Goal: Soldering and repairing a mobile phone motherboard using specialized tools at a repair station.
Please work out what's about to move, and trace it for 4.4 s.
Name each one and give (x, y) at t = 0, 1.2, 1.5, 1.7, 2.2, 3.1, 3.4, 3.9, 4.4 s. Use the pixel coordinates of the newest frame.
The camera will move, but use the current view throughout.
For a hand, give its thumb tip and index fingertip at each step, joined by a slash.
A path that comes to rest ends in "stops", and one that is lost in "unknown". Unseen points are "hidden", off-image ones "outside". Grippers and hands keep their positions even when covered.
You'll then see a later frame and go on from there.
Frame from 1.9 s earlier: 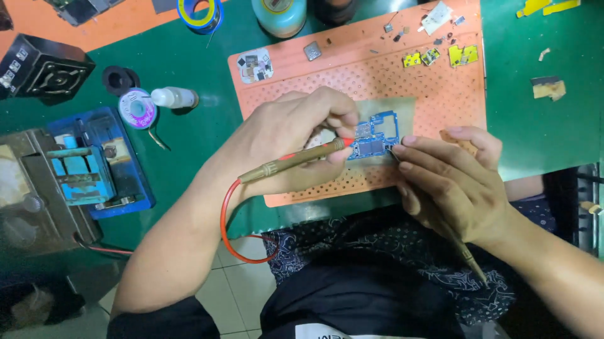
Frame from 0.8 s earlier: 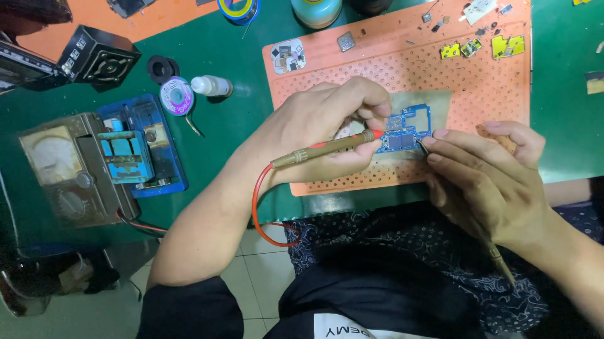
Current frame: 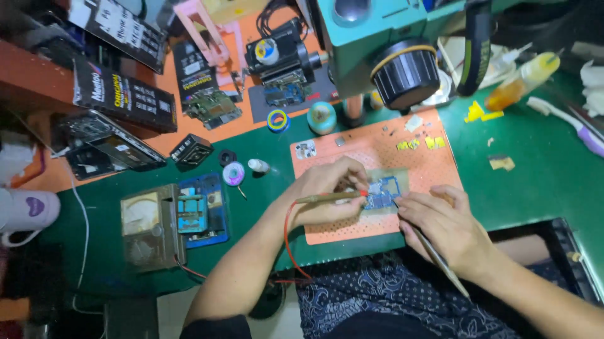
red multimeter probe: (330, 197) (332, 197) (332, 197) (330, 197) (325, 210) (341, 221) (345, 222) stops
black multimeter probe: (430, 249) (424, 243) (423, 242) (424, 243) (452, 238) (437, 237) (442, 244) (449, 245) (448, 247)
left hand: (363, 202)/(367, 178) (349, 200)/(358, 186) (348, 200)/(359, 186) (348, 201)/(356, 186) (357, 186)/(362, 185) (365, 203)/(345, 199) (372, 205)/(349, 199) (373, 211)/(353, 204) (373, 213)/(353, 202)
right hand: (401, 225)/(399, 213) (400, 224)/(397, 212) (399, 225)/(398, 215) (399, 224)/(397, 213) (420, 214)/(412, 200) (410, 223)/(401, 205) (411, 223)/(403, 208) (417, 221)/(411, 209) (416, 222)/(412, 208)

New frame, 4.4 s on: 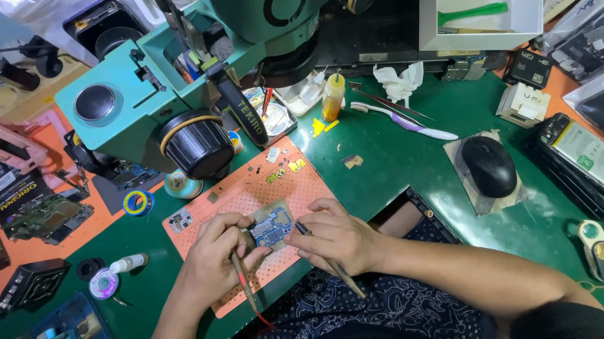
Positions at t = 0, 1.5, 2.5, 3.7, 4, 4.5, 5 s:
red multimeter probe: (242, 279) (241, 278) (215, 249) (213, 263) (209, 256) stops
black multimeter probe: (331, 261) (333, 261) (317, 262) stops
left hand: (265, 254)/(241, 254) (264, 253)/(241, 251) (246, 237)/(243, 229) (243, 247)/(240, 242) (242, 241)/(234, 237) stops
right hand: (299, 250)/(288, 240) (301, 250)/(292, 227) (286, 252)/(282, 241) (291, 252)/(282, 239) (286, 249)/(281, 239) stops

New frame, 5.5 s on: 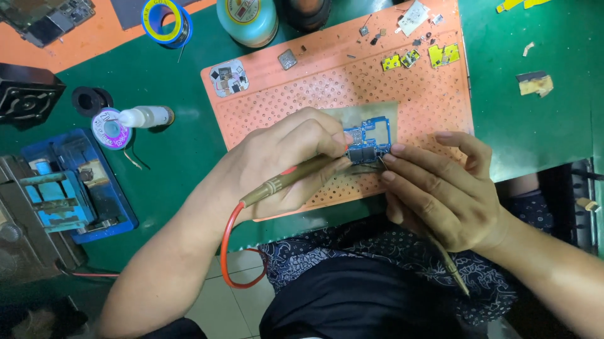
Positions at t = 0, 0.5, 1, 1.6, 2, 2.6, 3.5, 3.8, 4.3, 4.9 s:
red multimeter probe: (291, 176) (297, 179) (297, 176) (299, 169) (299, 160) (310, 156) (318, 151) (316, 151) (314, 153) (298, 232)
black multimeter probe: (429, 234) (431, 232) (432, 231) (432, 229) (431, 229) (431, 225) (433, 213) (434, 212) (431, 211) (437, 229)
left hand: (345, 159)/(335, 154) (336, 165)/(336, 163) (335, 166)/(336, 170) (346, 166)/(336, 162) (346, 169)/(339, 164) (345, 186)/(331, 181) (336, 202)/(325, 194) (334, 201)/(319, 194) (335, 204)/(323, 195) (351, 223)/(368, 227)
right hand: (384, 201)/(382, 176) (380, 200)/(377, 174) (380, 195)/(379, 175) (385, 197)/(382, 177) (391, 198)/(388, 185) (385, 199)/(386, 191) (384, 198)/(382, 189) (387, 197)/(385, 187) (385, 197)/(385, 189) (402, 217)/(402, 199)

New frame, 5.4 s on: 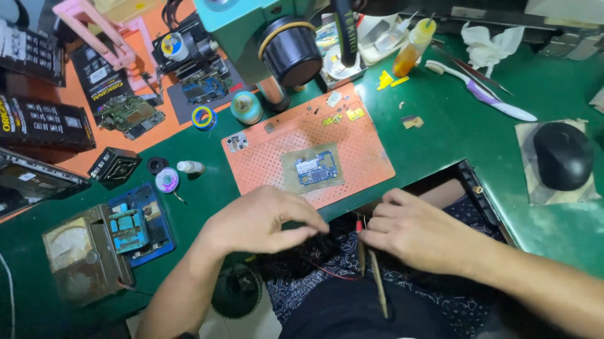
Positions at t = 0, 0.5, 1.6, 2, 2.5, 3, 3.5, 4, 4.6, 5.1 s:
red multimeter probe: (361, 247) (387, 238) (387, 238) (387, 238) (387, 238) (387, 238) (387, 238) (387, 238) (387, 238) hidden
black multimeter probe: (376, 271) (402, 226) (402, 226) (402, 226) (402, 226) (402, 226) (402, 226) (402, 226) (402, 226) hidden
blue phone motherboard: (316, 169) (314, 170) (330, 148) (329, 146) (328, 146) (330, 146) (332, 148) (332, 148) (340, 143) (406, 129)
black computer mouse: (563, 156) (563, 156) (557, 152) (563, 153) (562, 153) (558, 151) (553, 151) (551, 150) (555, 154) (555, 154)
left hand: (311, 231)/(323, 236) (315, 184)/(307, 159) (329, 155)/(327, 134) (330, 154)/(326, 133) (331, 154)/(327, 134) (332, 154)/(329, 134) (334, 156)/(331, 136) (334, 155)/(331, 136) (341, 167)/(335, 131) (414, 183)/(408, 109)
right hand: (367, 239)/(372, 237) (578, 249)/outside (537, 157)/(553, 136) (539, 158)/(559, 135) (539, 158)/(557, 135) (538, 158)/(558, 135) (534, 157)/(574, 132) (531, 157)/(570, 133) outside outside

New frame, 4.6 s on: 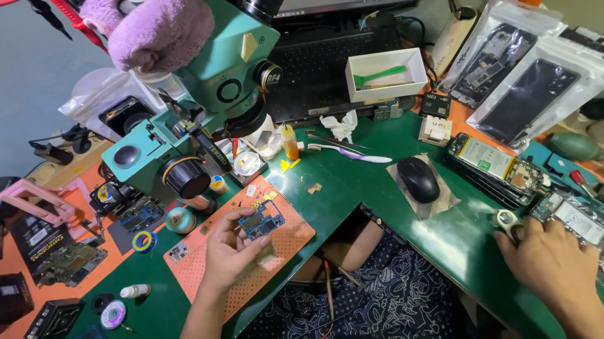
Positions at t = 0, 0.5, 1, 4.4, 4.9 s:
blue phone motherboard: (261, 221) (261, 201) (255, 214) (251, 213) (243, 211)
white and black folding magnifier: (512, 227) (490, 196) (354, 245) hidden (330, 189)
left hand: (266, 240)/(253, 214) (271, 232)/(252, 191) (257, 248)/(240, 203) (254, 243)/(222, 216) (244, 216)/(238, 211)
right hand: (497, 230)/(528, 230) (475, 211)/(499, 188) (375, 243)/(342, 217) unknown

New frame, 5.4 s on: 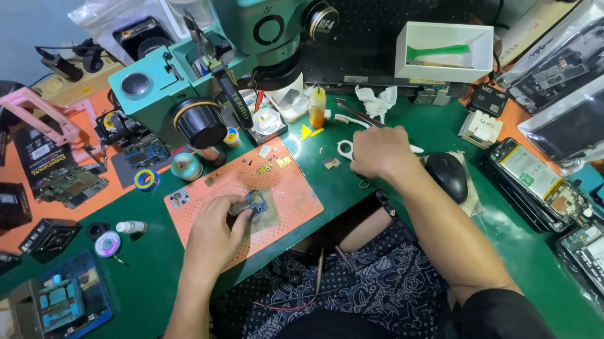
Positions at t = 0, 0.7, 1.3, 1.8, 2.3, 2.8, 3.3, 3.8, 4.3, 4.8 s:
red multimeter probe: hidden (313, 263) (313, 263) (336, 291) (348, 323) (229, 303) (186, 193) (193, 203) (215, 216) (216, 216)
black multimeter probe: hidden hidden hidden hidden hidden (354, 294) (281, 193) (273, 202) (305, 214) (304, 219)
left hand: (248, 214)/(244, 205) (220, 283)/(219, 275) (225, 322)/(234, 315) (266, 287)/(266, 284) (323, 306)/(343, 306) (259, 309)/(239, 278) (199, 191)/(208, 190) (215, 201)/(220, 198) (232, 218)/(234, 213) (236, 217)/(237, 215)
right hand: (361, 159)/(366, 160) (330, 251)/(340, 254) (324, 237)/(313, 224) (349, 282)/(349, 271) (330, 315)/(343, 299) (325, 306)/(300, 260) (262, 218)/(268, 201) (261, 218)/(261, 210) (294, 218)/(293, 188) (292, 216)/(289, 196)

